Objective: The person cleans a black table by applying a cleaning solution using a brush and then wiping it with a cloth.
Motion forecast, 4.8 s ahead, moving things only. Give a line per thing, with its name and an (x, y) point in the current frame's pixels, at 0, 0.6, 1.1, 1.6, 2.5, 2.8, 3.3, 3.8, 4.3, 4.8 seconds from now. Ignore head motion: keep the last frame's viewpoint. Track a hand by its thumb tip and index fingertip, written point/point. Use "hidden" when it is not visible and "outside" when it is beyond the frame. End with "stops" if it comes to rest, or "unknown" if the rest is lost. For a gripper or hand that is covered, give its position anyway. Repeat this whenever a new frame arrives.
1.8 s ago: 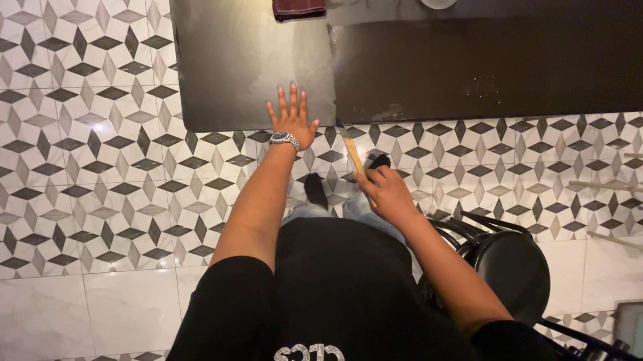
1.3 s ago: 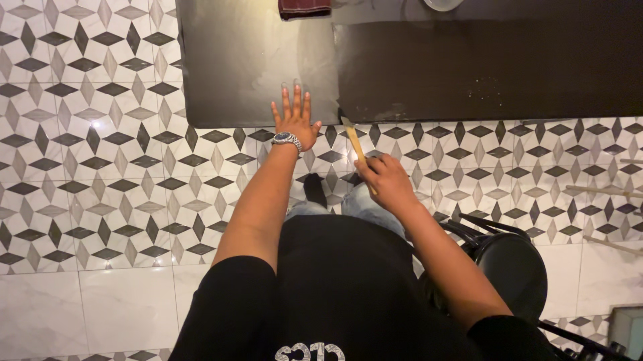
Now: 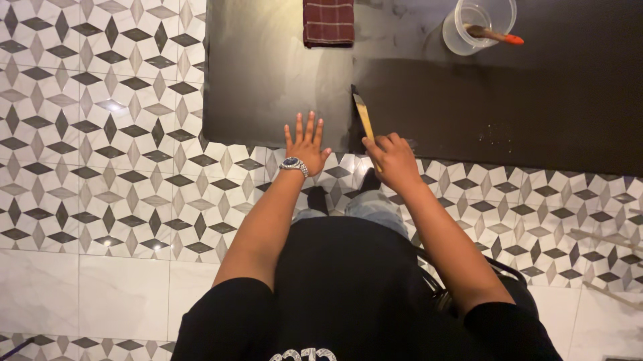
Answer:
thin wooden-handled brush with black bristles: (367, 124) (367, 103) (367, 162) (368, 195) (367, 146) (381, 127) (374, 122) (454, 178) (453, 183) (461, 137)
right hand: (372, 155)/(364, 139) (370, 136)/(364, 120) (376, 195)/(365, 179) (373, 224)/(366, 209) (373, 179)/(364, 161) (381, 154)/(380, 139) (375, 145)/(376, 132) (446, 197)/(448, 190) (451, 200)/(454, 191) (461, 155)/(464, 144)

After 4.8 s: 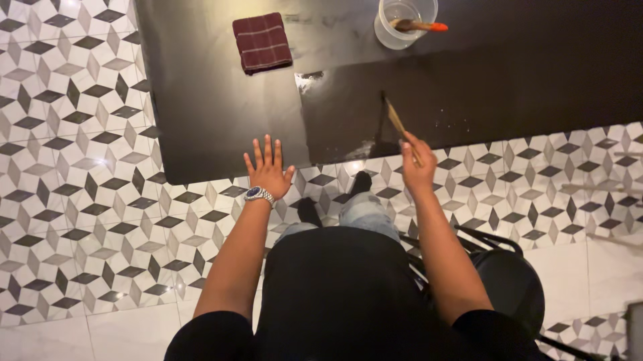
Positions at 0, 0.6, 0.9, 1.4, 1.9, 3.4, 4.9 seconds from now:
thin wooden-handled brush with black bristles: (400, 127) (434, 100) (443, 84) (434, 98) (434, 111) (377, 113) (348, 107)
left hand: (293, 167)/(277, 140) (276, 133)/(260, 130) (276, 133)/(261, 124) (280, 133)/(263, 124) (280, 135)/(264, 126) (282, 139)/(266, 130) (280, 142)/(263, 133)
right hand: (405, 145)/(405, 134) (432, 102)/(437, 97) (440, 87)/(439, 80) (435, 105)/(429, 96) (432, 114)/(431, 112) (385, 122)/(376, 113) (347, 114)/(341, 111)

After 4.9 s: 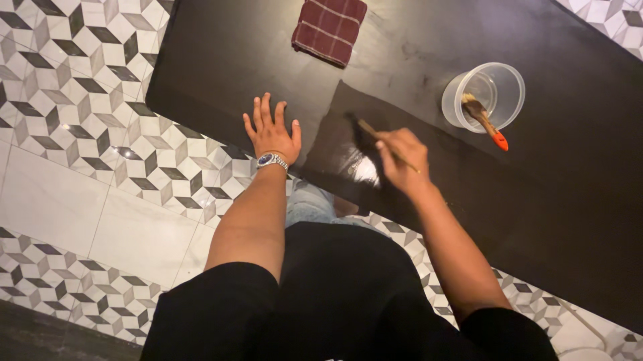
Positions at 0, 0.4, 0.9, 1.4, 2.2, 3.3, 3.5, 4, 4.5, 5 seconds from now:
thin wooden-handled brush with black bristles: (384, 143) (364, 183) (368, 192) (384, 197) (413, 194) (443, 199) (479, 172) (477, 174) (455, 165) (468, 178)
right hand: (377, 149)/(374, 143) (368, 190)/(361, 182) (367, 202)/(363, 195) (386, 198)/(384, 192) (401, 197)/(400, 191) (436, 199)/(435, 195) (473, 172)/(474, 165) (468, 174)/(469, 166) (449, 168)/(450, 162) (466, 177)/(469, 171)

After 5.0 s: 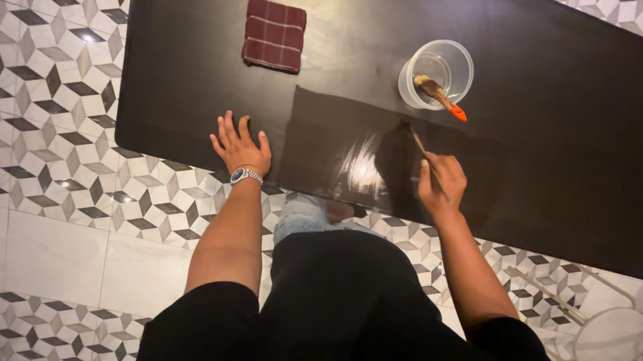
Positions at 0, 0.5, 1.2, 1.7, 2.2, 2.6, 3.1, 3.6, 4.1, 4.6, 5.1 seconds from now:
thin wooden-handled brush with black bristles: (427, 160) (366, 159) (375, 136) (382, 153) (406, 151) (402, 185) (414, 199) (390, 193) (328, 185) (321, 123) (332, 126)
right hand: (425, 160)/(427, 153) (363, 160)/(363, 152) (371, 142)/(369, 137) (376, 159)/(374, 152) (397, 156)/(397, 151) (394, 189)/(391, 183) (408, 202)/(407, 198) (388, 192)/(386, 188) (329, 187)/(328, 185) (322, 129)/(317, 121) (329, 132)/(327, 127)

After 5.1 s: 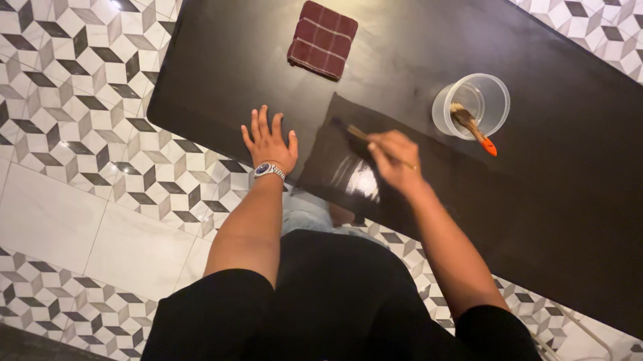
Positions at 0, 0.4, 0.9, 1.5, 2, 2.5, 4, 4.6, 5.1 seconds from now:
thin wooden-handled brush with black bristles: (373, 142) (363, 184) (368, 197) (403, 191) (419, 187) (431, 186) (423, 227) (387, 218) (364, 207)
right hand: (369, 148)/(368, 142) (365, 185)/(363, 181) (370, 197)/(369, 192) (393, 190)/(392, 184) (409, 190)/(408, 183) (421, 190)/(419, 183) (422, 226)/(421, 221) (392, 217)/(390, 212) (365, 211)/(362, 205)

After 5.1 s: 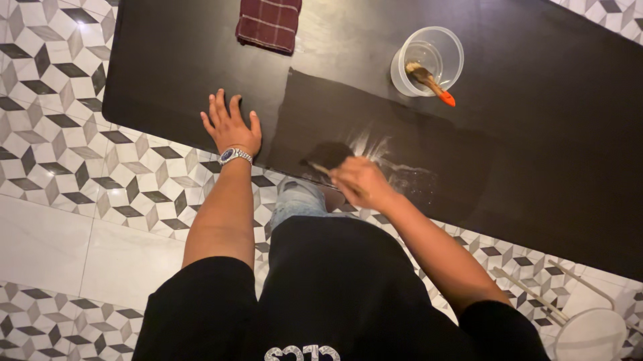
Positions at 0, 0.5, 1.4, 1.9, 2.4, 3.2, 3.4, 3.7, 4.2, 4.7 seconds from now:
thin wooden-handled brush with black bristles: (335, 175) (305, 167) (312, 179) (347, 168) (377, 162) (392, 180) (424, 142) (398, 179) (374, 164) (333, 160)
right hand: (336, 180)/(332, 173) (309, 175)/(306, 172) (313, 182)/(309, 177) (338, 173)/(335, 170) (367, 163)/(365, 161) (391, 181)/(389, 178) (418, 145)/(416, 141) (396, 181)/(393, 175) (372, 163)/(370, 158) (332, 160)/(330, 156)

